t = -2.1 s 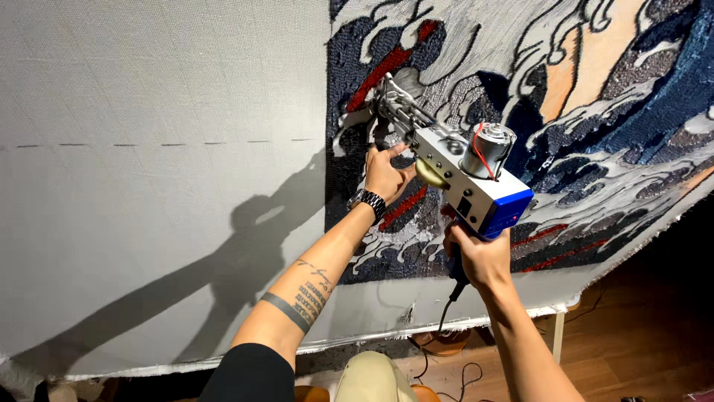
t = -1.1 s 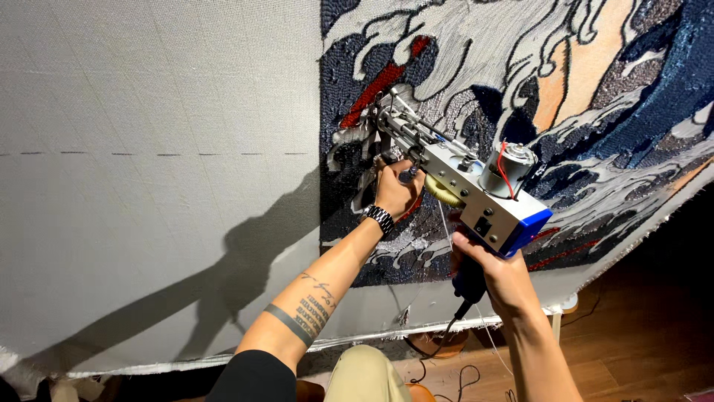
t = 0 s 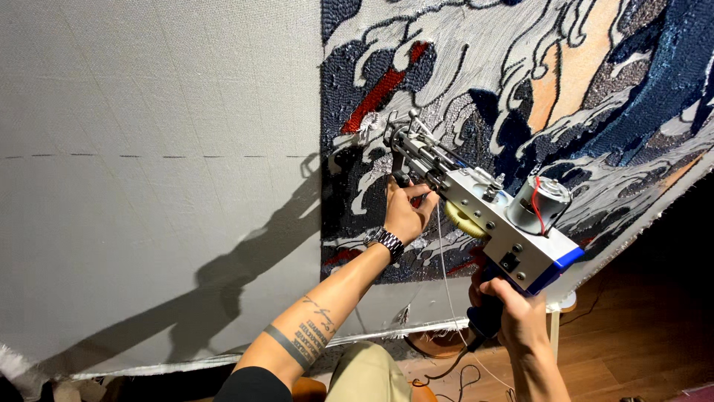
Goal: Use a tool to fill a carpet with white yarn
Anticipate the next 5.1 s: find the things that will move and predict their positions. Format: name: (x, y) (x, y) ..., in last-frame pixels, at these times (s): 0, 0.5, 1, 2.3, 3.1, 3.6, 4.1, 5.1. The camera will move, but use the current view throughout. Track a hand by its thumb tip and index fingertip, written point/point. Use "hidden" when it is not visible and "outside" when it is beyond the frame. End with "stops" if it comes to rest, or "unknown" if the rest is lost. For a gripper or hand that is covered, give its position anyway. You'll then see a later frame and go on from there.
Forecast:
silver and blue tufting gun: (484, 210) (477, 208) (451, 184) (448, 172) (495, 213) (504, 222) (501, 225) (487, 215)
left hand: (438, 193)/(431, 192) (431, 197)/(424, 196) (414, 180)/(404, 175) (410, 169)/(408, 161) (438, 188)/(430, 183) (445, 186)/(439, 185) (446, 196)/(440, 195) (443, 206)/(437, 201)
right hand: (483, 284)/(492, 281) (478, 281)/(480, 274) (445, 251)/(442, 239) (440, 232)/(443, 236) (490, 291)/(485, 272) (491, 301)/(475, 263) (492, 307)/(476, 269) (487, 291)/(481, 261)

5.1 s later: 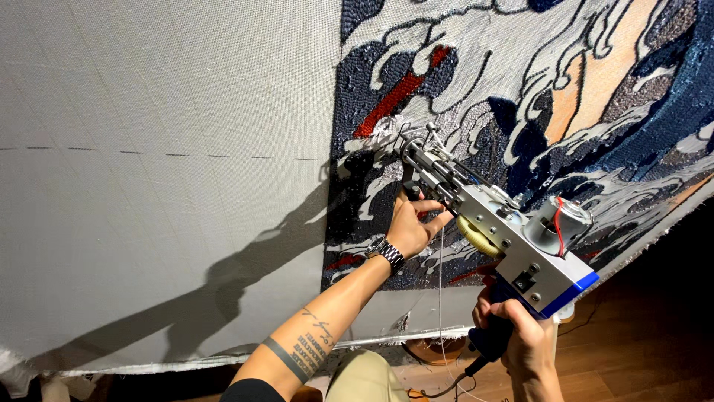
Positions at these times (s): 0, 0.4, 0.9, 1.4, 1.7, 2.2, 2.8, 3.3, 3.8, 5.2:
silver and blue tufting gun: (499, 227) (494, 215) (466, 184) (459, 180) (457, 175) (465, 179) (493, 208) (515, 223) (502, 221) (465, 184)
left hand: (452, 214)/(445, 209) (442, 212)/(433, 197) (429, 184)/(415, 172) (423, 178)/(408, 160) (423, 176)/(406, 154) (422, 171)/(414, 160) (437, 188)/(424, 182) (450, 193)/(438, 192) (444, 201)/(437, 201) (426, 184)/(409, 176)
right hand: (498, 307)/(492, 275) (493, 295)/(476, 272) (463, 253)/(460, 239) (455, 251)/(451, 236) (453, 242)/(454, 247) (457, 249)/(459, 246) (490, 287)/(491, 279) (506, 308)/(497, 289) (501, 306)/(498, 277) (461, 253)/(450, 232)

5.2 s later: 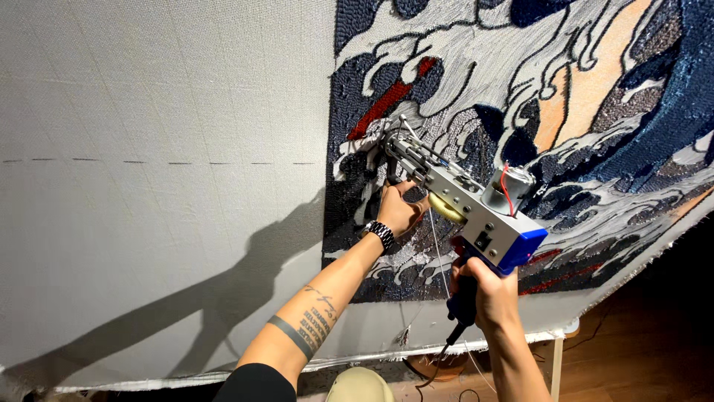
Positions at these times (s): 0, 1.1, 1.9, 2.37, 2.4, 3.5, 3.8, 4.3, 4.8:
silver and blue tufting gun: (466, 201) (464, 187) (504, 236) (513, 243) (512, 244) (491, 239) (480, 224) (465, 203) (465, 187)
left hand: (429, 200)/(413, 192) (429, 182)/(418, 169) (448, 211)/(430, 194) (453, 213)/(443, 207) (453, 215)/(442, 209) (440, 223)/(424, 211) (431, 214)/(423, 207) (424, 197)/(411, 189) (428, 180)/(414, 169)
right hand: (461, 269)/(451, 249) (456, 254)/(452, 238) (498, 319)/(482, 287) (507, 325)/(491, 292) (505, 326)/(490, 293) (491, 318)/(478, 288) (478, 298)/(466, 275) (461, 273)/(455, 252) (463, 253)/(460, 233)

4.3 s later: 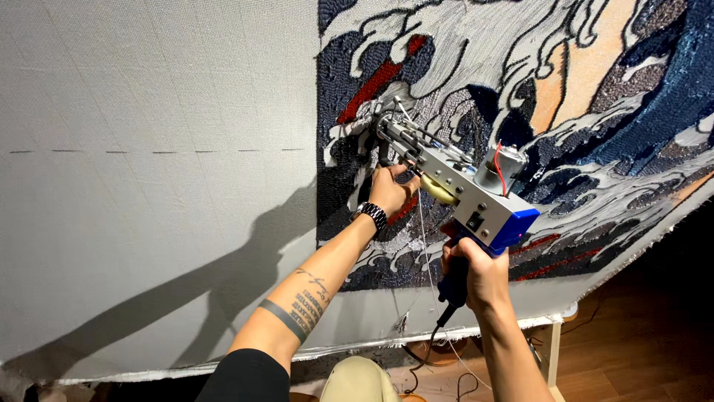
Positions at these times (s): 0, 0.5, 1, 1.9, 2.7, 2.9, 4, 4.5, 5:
silver and blue tufting gun: (457, 184) (458, 168) (467, 166) (499, 205) (552, 236) (549, 254) hidden hidden (531, 284)
left hand: (419, 180)/(405, 172) (422, 163)/(408, 152) (428, 160)/(420, 151) (439, 186)/(440, 177) (419, 167)/(414, 152) (409, 184)/(404, 148) (375, 129)/(378, 101) (402, 184)/(392, 190) (468, 258)/(456, 243)
right hand: (451, 252)/(446, 232) (453, 232)/(451, 212) (459, 231)/(454, 214) (492, 283)/(497, 274) (531, 333)/(517, 291) (527, 341)/(516, 299) unknown

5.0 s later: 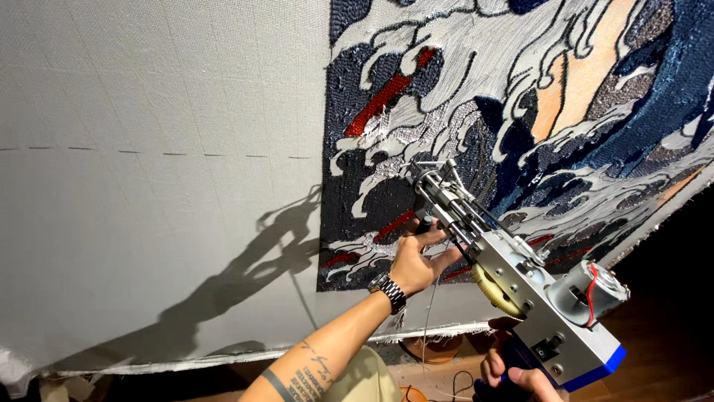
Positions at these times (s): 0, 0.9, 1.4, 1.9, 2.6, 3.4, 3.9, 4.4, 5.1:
silver and blue tufting gun: (520, 279) (518, 279) (512, 261) (497, 214) (487, 212) (447, 191) (454, 186) (444, 190) (462, 184)
left hand: (459, 255)/(447, 241) (448, 247)/(449, 251) (450, 239)/(449, 235) (447, 224)/(433, 199) (445, 223)/(432, 199) (404, 189)/(392, 193) (379, 178)/(362, 192) (357, 171)/(343, 161) (370, 171)/(352, 170)

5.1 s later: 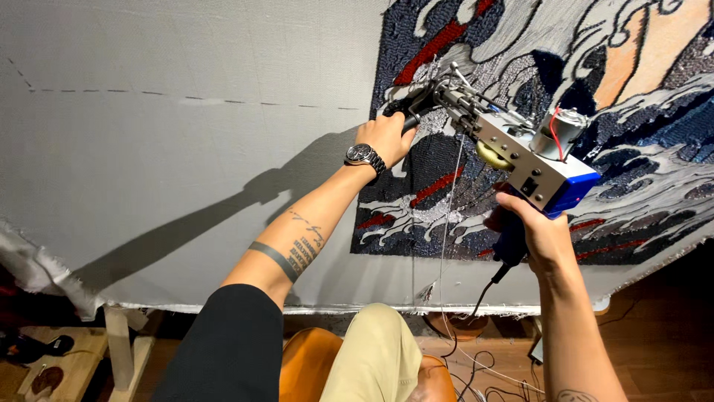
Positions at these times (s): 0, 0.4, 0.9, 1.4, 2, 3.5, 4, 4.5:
silver and blue tufting gun: (513, 150) (508, 157) (513, 169) (523, 175) (521, 180) (496, 148) (502, 143) (509, 134)
left hand: (415, 133)/(397, 132) (414, 136)/(396, 135) (412, 143)/(395, 140) (414, 145)/(396, 143) (411, 145)/(393, 143) (400, 116)/(385, 112) (404, 107)/(388, 102) (408, 99)/(391, 95)
right hand: (490, 200)/(500, 196) (490, 204)/(495, 210) (503, 232)/(510, 237) (506, 243)/(509, 247) (502, 250)/(506, 252) (482, 213)/(484, 201) (486, 206)/(487, 205) (493, 195)/(493, 194)

